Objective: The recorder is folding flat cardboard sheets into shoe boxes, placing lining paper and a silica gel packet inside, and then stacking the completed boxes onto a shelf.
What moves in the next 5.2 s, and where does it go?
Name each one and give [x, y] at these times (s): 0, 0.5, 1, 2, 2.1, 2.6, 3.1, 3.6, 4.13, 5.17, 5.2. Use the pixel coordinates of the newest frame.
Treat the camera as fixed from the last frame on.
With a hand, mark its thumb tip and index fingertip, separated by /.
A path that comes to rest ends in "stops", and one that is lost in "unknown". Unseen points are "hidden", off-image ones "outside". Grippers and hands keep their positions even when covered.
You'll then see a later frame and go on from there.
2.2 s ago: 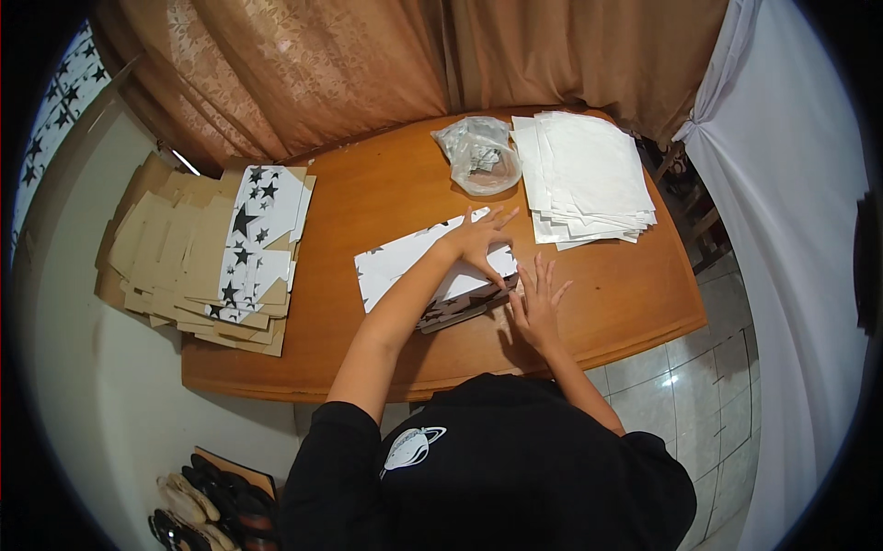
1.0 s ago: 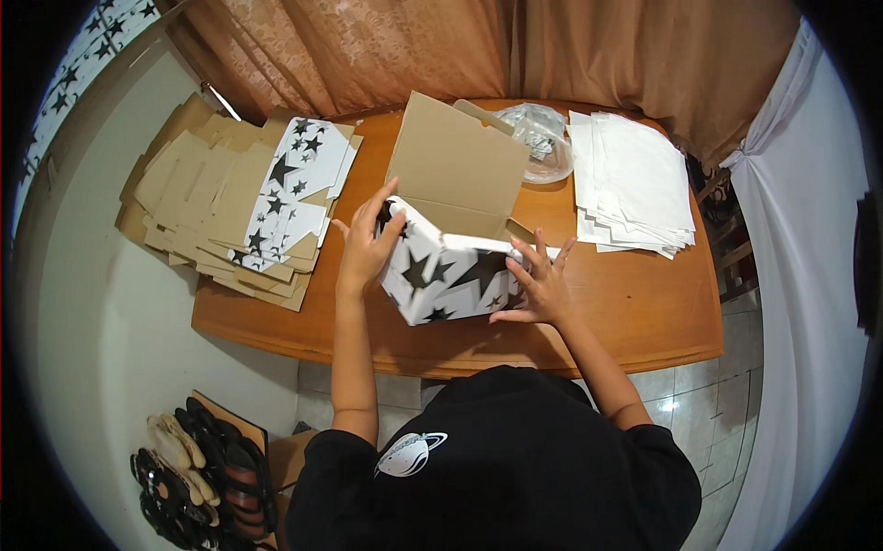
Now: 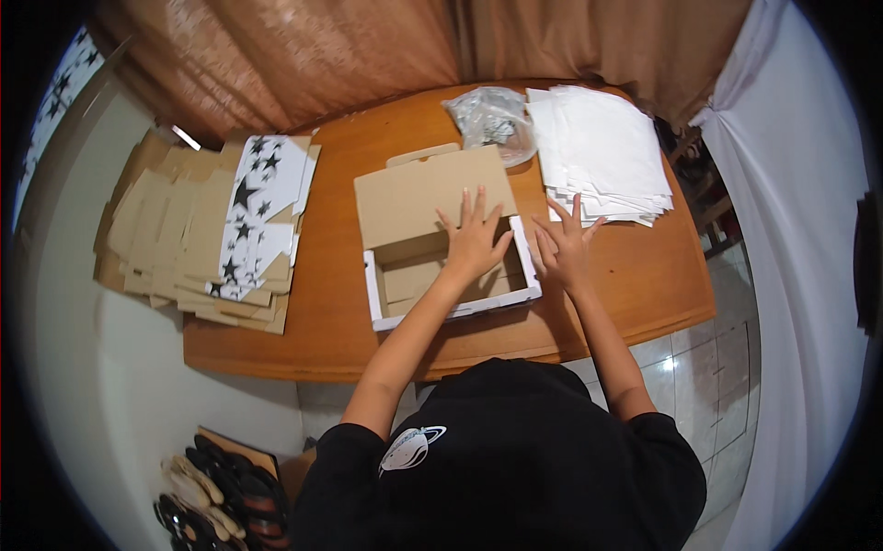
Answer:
white lining paper sheet: [604, 145] [604, 145] [612, 144] [503, 197] [484, 214] [444, 238] [442, 233] [449, 232] [455, 246] [443, 247] [443, 247]
left hand: [509, 236]/[499, 206] [574, 224]/[574, 200] [580, 209]/[580, 186] [474, 190]/[466, 164] [450, 212]/[444, 191] [403, 255]/[396, 241] [390, 245]/[380, 231] [453, 303]/[459, 269] [457, 316]/[466, 276] [436, 294]/[442, 248] [437, 285]/[439, 239]
right hand: [537, 237]/[531, 222] [601, 209]/[600, 194] [604, 204]/[604, 200] [546, 253]/[540, 241] [533, 254]/[526, 242] [484, 245]/[477, 213] [487, 245]/[480, 210] [472, 292]/[456, 263] [493, 312]/[466, 271] [484, 289]/[459, 262] [477, 286]/[454, 256]

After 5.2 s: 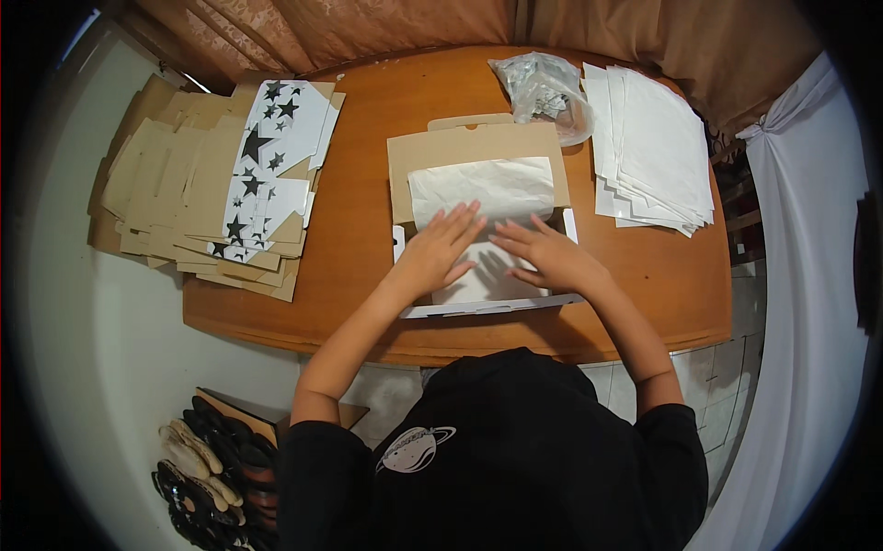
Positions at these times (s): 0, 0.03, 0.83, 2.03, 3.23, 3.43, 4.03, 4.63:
white lining paper sheet: [483, 225] [483, 225] [483, 225] [483, 225] [483, 225] [482, 227] [483, 219] [492, 260]
small silica gel packet: hidden hidden hidden [552, 108] [474, 256] [474, 256] [474, 256] hidden
left hand: [469, 276]/[484, 228] [472, 268]/[483, 219] [521, 169]/[524, 142] [554, 118]/[559, 95] [433, 233]/[408, 210] [408, 213]/[385, 196] [423, 216]/[415, 204] [400, 251]/[419, 243]
right hand: [520, 277]/[498, 244] [516, 274]/[495, 237] [546, 162]/[551, 133] [568, 131]/[565, 114] [520, 230]/[520, 210] [556, 198]/[556, 180] [547, 196]/[545, 185] [573, 242]/[557, 243]

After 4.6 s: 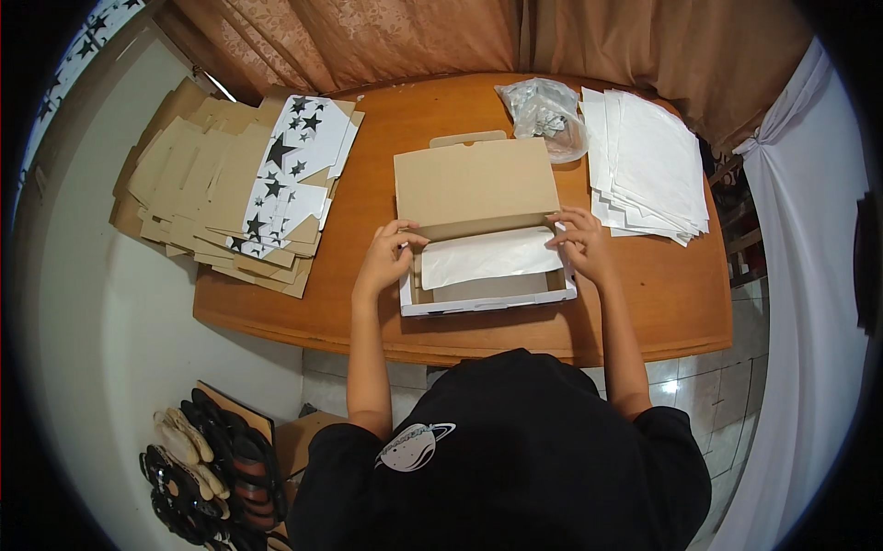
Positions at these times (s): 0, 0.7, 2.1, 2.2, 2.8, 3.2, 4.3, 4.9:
star-patterned shoe box: [483, 238] [481, 240] [483, 266] [486, 266] [485, 257] stops
left hand: [406, 250]/[423, 244] [455, 269]/[449, 262] [440, 320]/[403, 264] [451, 324]/[400, 268] [452, 301]/[403, 266] [455, 305]/[435, 282] [478, 308]/[477, 296] [453, 236]/[452, 212]
right hand: [567, 246]/[551, 247] [553, 263]/[543, 248] [540, 310]/[542, 272] [535, 318]/[539, 281] [532, 298]/[529, 280] [528, 298]/[528, 280] [495, 304]/[491, 294] [473, 293]/[459, 274]

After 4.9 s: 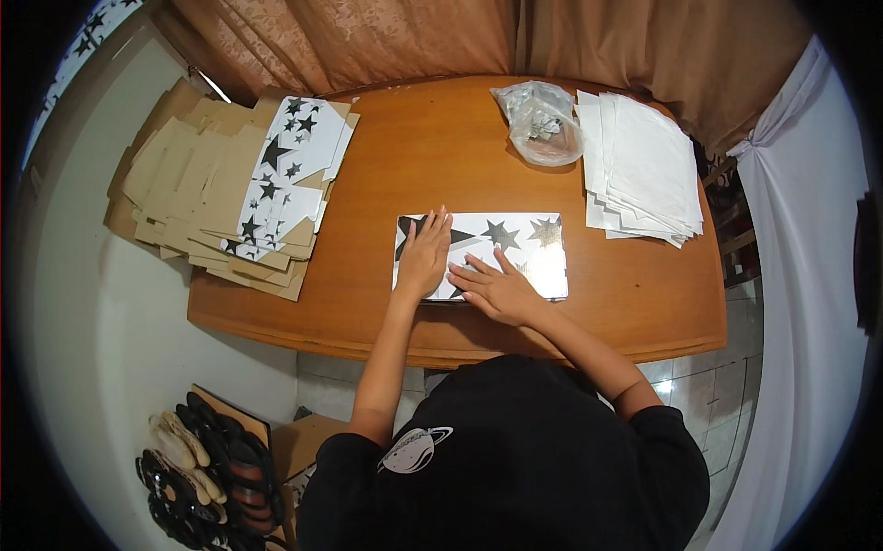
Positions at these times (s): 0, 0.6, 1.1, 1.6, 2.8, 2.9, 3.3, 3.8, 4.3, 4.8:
star-patterned shoe box: [480, 258] [480, 258] [475, 264] [470, 275] [264, 519] [245, 532] outside hidden hidden hidden
left hand: [450, 239]/[448, 215] [460, 266]/[439, 233] [528, 317]/[571, 242] [506, 330]/[553, 230] [303, 550]/[206, 496] outside/[202, 513] unknown
right hand: [470, 296]/[456, 277] [566, 266]/[574, 237] [542, 349]/[554, 312] [527, 351]/[529, 302] [283, 454]/[223, 479] [271, 472]/[213, 499] [192, 522]/outside unknown

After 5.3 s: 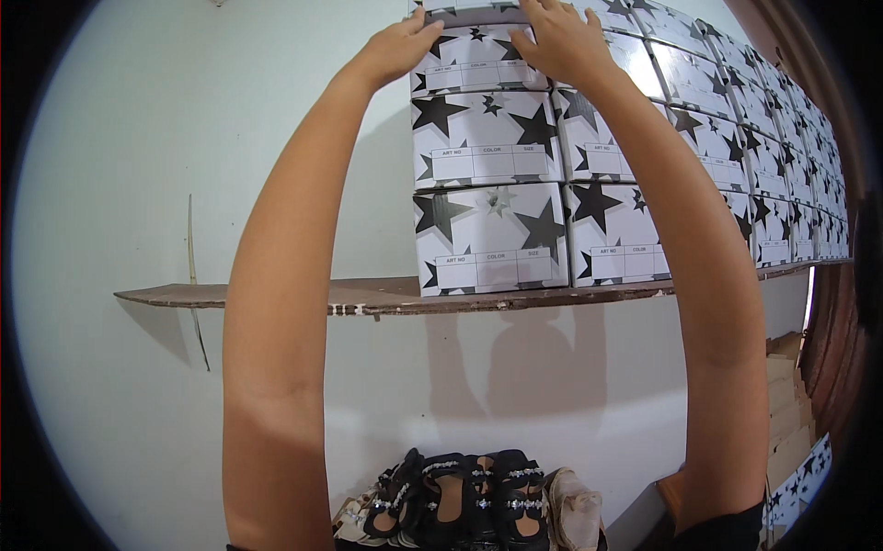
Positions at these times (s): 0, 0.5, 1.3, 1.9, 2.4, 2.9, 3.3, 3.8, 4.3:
left hand: [438, 28]/[415, 14] [464, 75]/[429, 43] [549, 386]/[531, 311] unknown
right hand: [519, 29]/outside [510, 78]/[525, 39] [566, 388]/[555, 327] unknown

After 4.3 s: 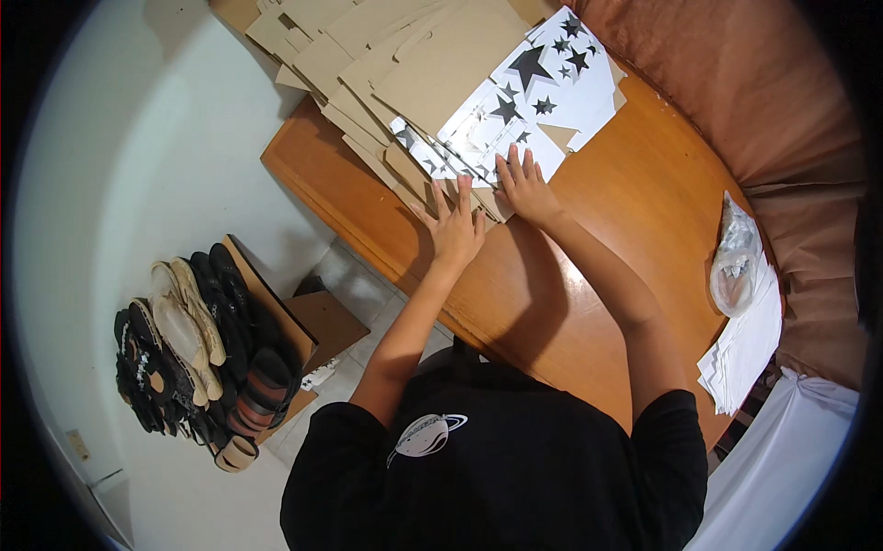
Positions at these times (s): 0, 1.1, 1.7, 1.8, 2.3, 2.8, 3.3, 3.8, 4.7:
star-patterned cardboard box blank: [499, 91] [616, 231] [635, 274] [646, 290] [666, 339] [660, 348] [659, 344] [670, 344] [669, 327]
left hand: [482, 216]/[462, 177] [569, 327]/[566, 293] [600, 370]/[599, 335] [614, 364]/[602, 329] [624, 319]/[621, 288] [590, 346]/[615, 323] [601, 343]/[606, 316] [604, 322]/[627, 310] [619, 305]/[628, 292]
right hand: [499, 192]/[501, 155] [602, 282]/[626, 266] [627, 329]/[635, 307] [639, 353]/[654, 333] [673, 391]/[696, 385] [665, 378]/[691, 366] [666, 379]/[686, 362] [692, 375]/[711, 368] [694, 367]/[706, 357]

